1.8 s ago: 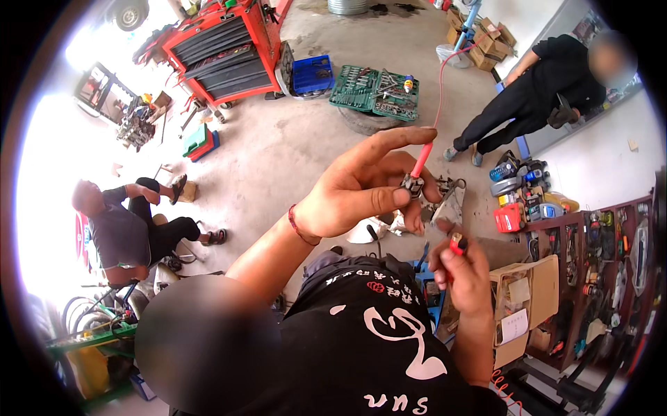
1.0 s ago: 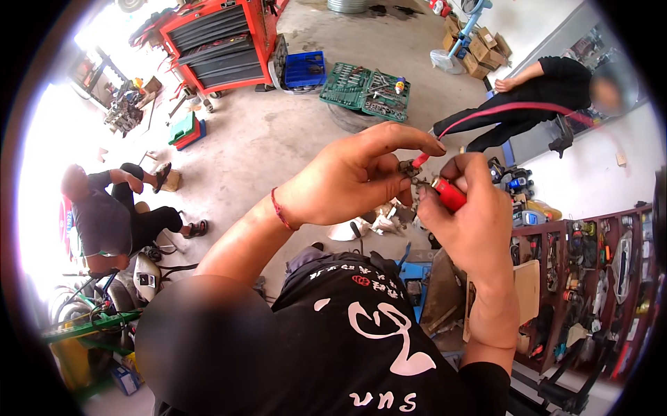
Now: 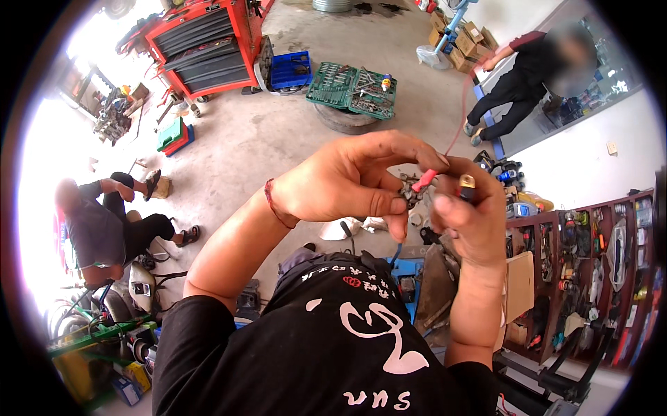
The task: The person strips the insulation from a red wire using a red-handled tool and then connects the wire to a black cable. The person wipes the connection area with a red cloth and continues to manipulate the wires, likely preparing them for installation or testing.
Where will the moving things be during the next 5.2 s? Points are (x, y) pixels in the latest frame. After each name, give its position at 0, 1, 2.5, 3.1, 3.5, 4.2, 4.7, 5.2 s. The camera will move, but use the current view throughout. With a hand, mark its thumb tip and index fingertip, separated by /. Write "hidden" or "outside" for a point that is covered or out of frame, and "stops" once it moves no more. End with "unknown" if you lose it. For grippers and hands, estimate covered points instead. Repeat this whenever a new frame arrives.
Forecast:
red wire with metal connector: (426, 178) (450, 172) (427, 164) (424, 171) (422, 156) (426, 169) stops
red lighter: (466, 189) (450, 196) (425, 189) (462, 160) (421, 180) (437, 185) (435, 189) (441, 184)
left hand: (402, 210)/(434, 166) (408, 187)/(412, 163) (384, 185)/(400, 173) (387, 189)/(389, 161) (383, 175)/(378, 146) (385, 192)/(380, 158) (369, 158)/(384, 171) (369, 155)/(386, 172)
right hand: (443, 196)/(437, 178) (430, 195)/(442, 171) (413, 193)/(413, 172) (443, 161)/(436, 156) (413, 183)/(422, 159) (429, 182)/(446, 156) (428, 193)/(438, 172) (434, 190)/(444, 167)

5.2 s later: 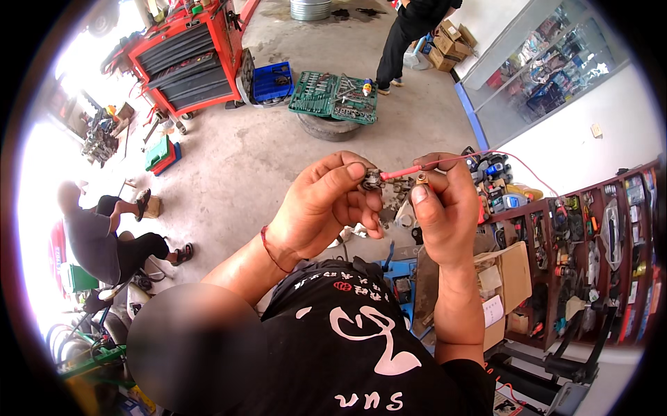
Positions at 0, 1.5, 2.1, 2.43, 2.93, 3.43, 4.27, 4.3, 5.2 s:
red wire with metal connector: (403, 172) (418, 181) (419, 196) (413, 189) (406, 181) (414, 173) (446, 204) (447, 206) (455, 214)
red lighter: (422, 182) (429, 195) (452, 203) (451, 199) (421, 192) (421, 187) (476, 210) (478, 212) (473, 223)
left hand: (351, 160)/(368, 175) (379, 206)/(388, 192) (380, 203)/(379, 181) (368, 184)/(379, 180) (356, 166)/(374, 175) (378, 191)/(372, 167) (405, 221)/(418, 215) (406, 222)/(420, 217) (428, 213)/(437, 217)
right hand: (415, 188)/(424, 166) (433, 200)/(433, 181) (427, 202)/(427, 190) (434, 207)/(424, 192) (415, 198)/(422, 169) (421, 191)/(419, 166) (455, 209)/(447, 195) (456, 212)/(448, 197) (468, 222)/(459, 208)

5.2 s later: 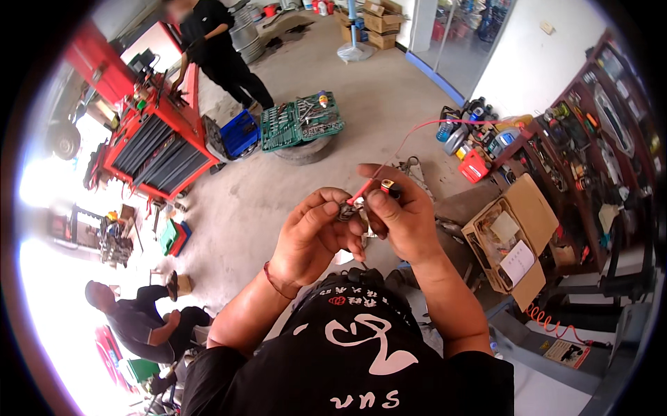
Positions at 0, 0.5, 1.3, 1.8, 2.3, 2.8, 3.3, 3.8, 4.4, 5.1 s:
red wire with metal connector: (363, 190) (416, 209) (313, 226) (194, 195) (162, 200) (168, 167) (147, 148) hidden hidden hidden
red lighter: (390, 189) (498, 177) (376, 162) (204, 201) (168, 187) (174, 156) (164, 120) (169, 120) outside hidden
left hand: (328, 204)/(348, 202) (381, 224)/(390, 224) (301, 252)/(301, 234) (187, 203)/(193, 198) (161, 201)/(162, 198) (166, 170)/(167, 169) (144, 132)/(148, 132) (153, 130)/(155, 132) (193, 102)/(189, 107) (218, 84)/(215, 88)
right hand: (379, 191)/(370, 182) (491, 169)/(483, 160) (359, 158)/(366, 153) (195, 207)/(202, 200) (162, 196)/(167, 192) (167, 164)/(172, 161) (160, 117)/(164, 121) (167, 113)/(169, 122) outside outside/(491, 2)

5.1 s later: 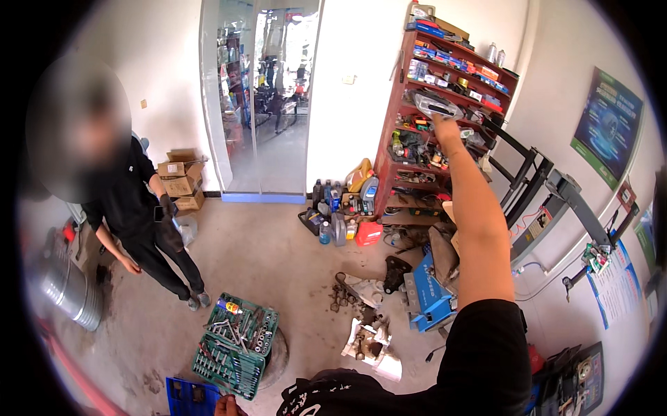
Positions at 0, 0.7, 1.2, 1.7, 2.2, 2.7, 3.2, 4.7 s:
red wire with metal connector: hidden hidden (245, 406) hidden hidden hidden (135, 217) hidden
red lighter: hidden hidden (405, 188) (324, 197) (271, 204) (202, 177) (146, 198) (49, 297)
left hand: (229, 398)/(235, 406) (223, 403)/(224, 402) (233, 387)/(237, 388) (251, 298)/(251, 297) (256, 216)/(255, 218) (192, 188)/(191, 190) (136, 216)/(136, 219) (52, 319)/(52, 319)
right hand: (434, 113)/(439, 124) (343, 309)/(349, 309) (406, 163)/(402, 168) (292, 261)/(292, 268) (264, 209)/(264, 208) (199, 184)/(200, 180) (141, 200)/(142, 201) (49, 298)/(51, 300)

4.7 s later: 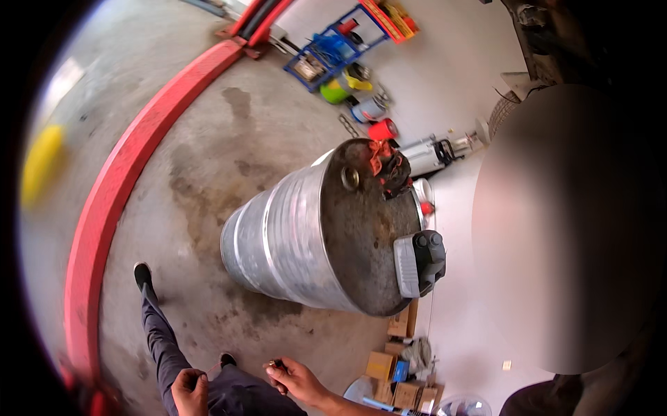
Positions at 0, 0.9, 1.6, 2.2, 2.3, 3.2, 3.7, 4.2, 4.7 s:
red wire with metal connector: hidden (293, 96) (431, 95) (465, 93) (461, 104) hidden hidden (420, 130) (430, 144)
red lighter: (276, 365) (302, 103) (460, 100) (488, 99) (474, 101) hidden hidden hidden hidden
red cloth: (384, 161) (384, 161) (384, 161) (384, 161) (384, 161) (384, 161) (379, 178) (431, 141) (451, 101)
dark metal part: (395, 172) (395, 172) (395, 172) (395, 172) (395, 172) (437, 177) (448, 172) stops
left hand: (205, 383)/(205, 383) (289, 88)/(288, 89) (428, 90)/(429, 93) (482, 107)/(480, 108) (467, 107)/(463, 108) (412, 131)/(409, 131) (423, 140)/(420, 139) (423, 142)/(421, 143) (431, 143)/(429, 144)
right hand: (271, 370)/(265, 370) (300, 95)/(294, 98) (466, 95)/(461, 108) (493, 102)/(486, 102) (477, 106)/(475, 114) (410, 199)/(402, 208) (361, 166)/(346, 163) (425, 138)/(425, 145) (447, 79)/(451, 102)

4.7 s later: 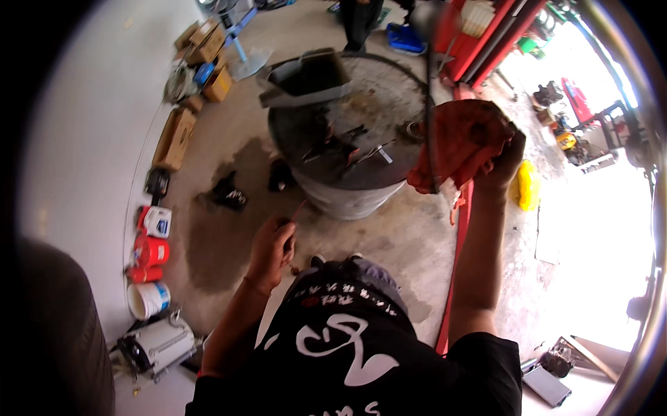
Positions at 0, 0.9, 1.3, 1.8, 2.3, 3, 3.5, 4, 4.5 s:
red wire with metal connector: (294, 224) (416, 178) (473, 102) (529, 15) (479, 180) (465, 190) (475, 208) (480, 231) (484, 252)
red cloth: (459, 146) (492, 185) (485, 204) (497, 197) (463, 232) (476, 227) (500, 210) (507, 256) (525, 232)
black cable: (430, 88) (471, 15) (512, 37) (498, 15) (455, 53) (419, 26) (434, 24) (478, 25) outside
left hand: (292, 228)/(294, 226) (471, 53)/(468, 50) (532, 64)/(519, 59) (528, 50)/(518, 71) (507, 17)/(502, 28) outside outside/(499, 18) (524, 99)/(509, 112) (496, 21)/(499, 60)
right hand: (509, 124)/(483, 108) (492, 145)/(478, 106) (482, 131)/(488, 96) (500, 124)/(490, 88) (493, 157)/(469, 127) (515, 173)/(457, 127) (503, 148)/(496, 116) (528, 148)/(533, 138) (543, 140)/(537, 123)

